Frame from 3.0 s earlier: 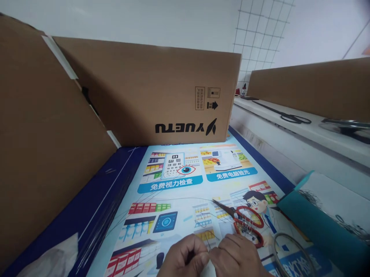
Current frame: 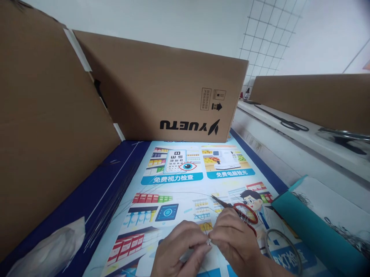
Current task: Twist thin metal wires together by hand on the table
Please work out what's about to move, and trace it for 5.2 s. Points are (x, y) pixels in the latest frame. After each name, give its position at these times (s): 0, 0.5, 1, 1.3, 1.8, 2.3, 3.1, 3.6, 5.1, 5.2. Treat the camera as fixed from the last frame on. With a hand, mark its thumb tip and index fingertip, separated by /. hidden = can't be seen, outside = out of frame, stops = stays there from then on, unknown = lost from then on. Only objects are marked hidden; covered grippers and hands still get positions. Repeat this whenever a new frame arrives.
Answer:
thin bent metal wire: (209, 242) (210, 243) (211, 239) (210, 238) (210, 234) (208, 234) (210, 237) (215, 234) (212, 242) (210, 245)
left hand: (203, 244)/(209, 242) (201, 244)/(207, 252) (204, 240)/(207, 250) (204, 240)/(204, 252) (208, 240)/(209, 239) (206, 233)/(203, 244) (206, 233)/(206, 243) (206, 254)/(210, 262) (209, 241)/(210, 251) (209, 244)/(210, 254)
right hand: (216, 237)/(211, 241) (222, 241)/(214, 242) (224, 239)/(214, 240) (221, 243)/(212, 241) (223, 240)/(215, 237) (221, 240)/(213, 235) (221, 241)/(214, 240) (224, 236)/(224, 243) (212, 243)/(210, 238) (210, 243)/(209, 244)

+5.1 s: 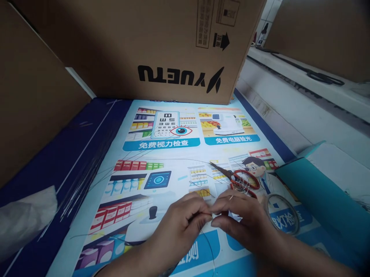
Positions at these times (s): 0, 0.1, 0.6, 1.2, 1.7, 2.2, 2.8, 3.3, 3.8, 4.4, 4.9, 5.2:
thin bent metal wire: (213, 215) (210, 217) (214, 210) (233, 179) (229, 182) (227, 184) (226, 184) (225, 185) (226, 185) (227, 183) (237, 182) (236, 185)
left hand: (208, 212)/(209, 222) (208, 214)/(209, 224) (204, 211)/(206, 221) (203, 212)/(206, 218) (205, 213)/(207, 218) (205, 212)/(207, 218) (205, 212)/(208, 217) (205, 213)/(208, 217) (204, 213)/(208, 216) (204, 214)/(211, 213) (211, 220)/(210, 224) (209, 218)/(210, 225)
right hand: (213, 219)/(210, 212) (210, 218)/(209, 218) (210, 213)/(211, 219) (216, 202)/(216, 207) (219, 209)/(221, 214) (219, 212)/(222, 217) (218, 214)/(220, 217) (217, 215)/(219, 219) (216, 214)/(220, 220) (217, 214)/(221, 221) (217, 214)/(220, 222) (214, 218)/(217, 224)

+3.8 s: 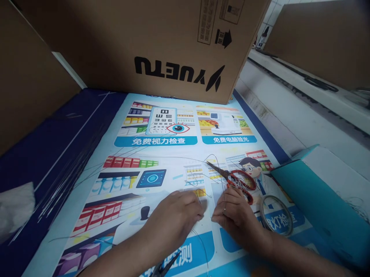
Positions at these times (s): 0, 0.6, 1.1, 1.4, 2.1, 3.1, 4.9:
thin bent metal wire: (223, 185) (224, 183) (235, 182) (234, 186) (221, 215) (220, 209) (235, 187)
left hand: (200, 213)/(204, 217) (200, 215)/(207, 214) (207, 222)/(206, 225) (205, 220)/(206, 226) (208, 221)/(211, 228) (215, 218)/(213, 221) (198, 209)/(202, 202)
right hand: (212, 215)/(216, 222) (213, 215)/(217, 222) (214, 215)/(217, 223) (211, 219)/(213, 225) (217, 220)/(217, 229) (218, 216)/(216, 213) (232, 201)/(226, 194)

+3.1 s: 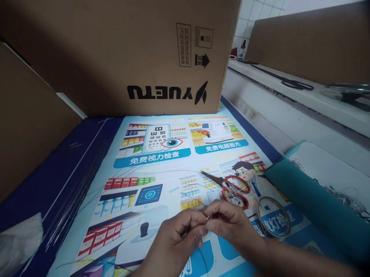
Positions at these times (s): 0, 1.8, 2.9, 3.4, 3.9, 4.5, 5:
thin bent metal wire: (210, 215) (224, 192) (221, 193) (207, 211) (213, 215) (216, 197) (215, 224)
left hand: (206, 225)/(206, 229) (193, 219)/(198, 211) (195, 217)/(196, 209) (203, 224)/(197, 216) (207, 229)/(195, 221) (200, 219)/(191, 217) (211, 230)/(200, 225)
right hand: (208, 223)/(207, 220) (221, 206)/(217, 200) (225, 201)/(218, 198) (212, 217)/(207, 206) (212, 222)/(211, 223) (232, 196)/(224, 187) (205, 234)/(201, 232)

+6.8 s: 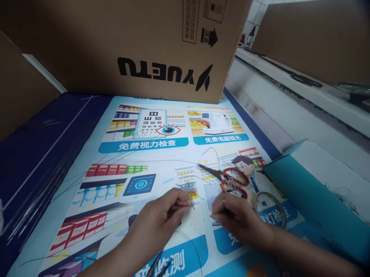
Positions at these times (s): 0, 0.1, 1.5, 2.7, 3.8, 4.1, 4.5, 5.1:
thin bent metal wire: (221, 178) (222, 179) (216, 183) (212, 180) (206, 175) stops
left hand: (186, 207)/(187, 206) (186, 207)/(188, 207) (185, 206)/(188, 206) (179, 189)/(180, 188) (163, 183)/(185, 184) stops
right hand: (218, 214)/(218, 219) (219, 214)/(219, 219) (209, 216)/(209, 223) (201, 210)/(201, 215) (196, 209)/(195, 214) stops

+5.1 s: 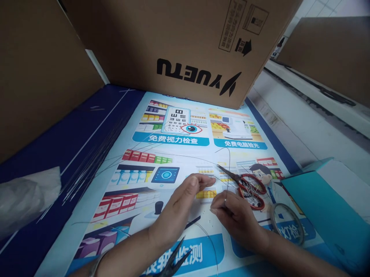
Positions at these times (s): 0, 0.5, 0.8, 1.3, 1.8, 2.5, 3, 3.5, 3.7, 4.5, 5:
thin bent metal wire: (228, 177) (227, 177) (227, 177) (223, 181) (220, 182) (226, 178) (224, 178) (223, 178) (223, 178) (224, 182) (225, 182)
right hand: (216, 208)/(215, 214) (216, 208)/(215, 214) (216, 208)/(214, 214) (215, 211)/(211, 217) (215, 210)/(210, 216) stops

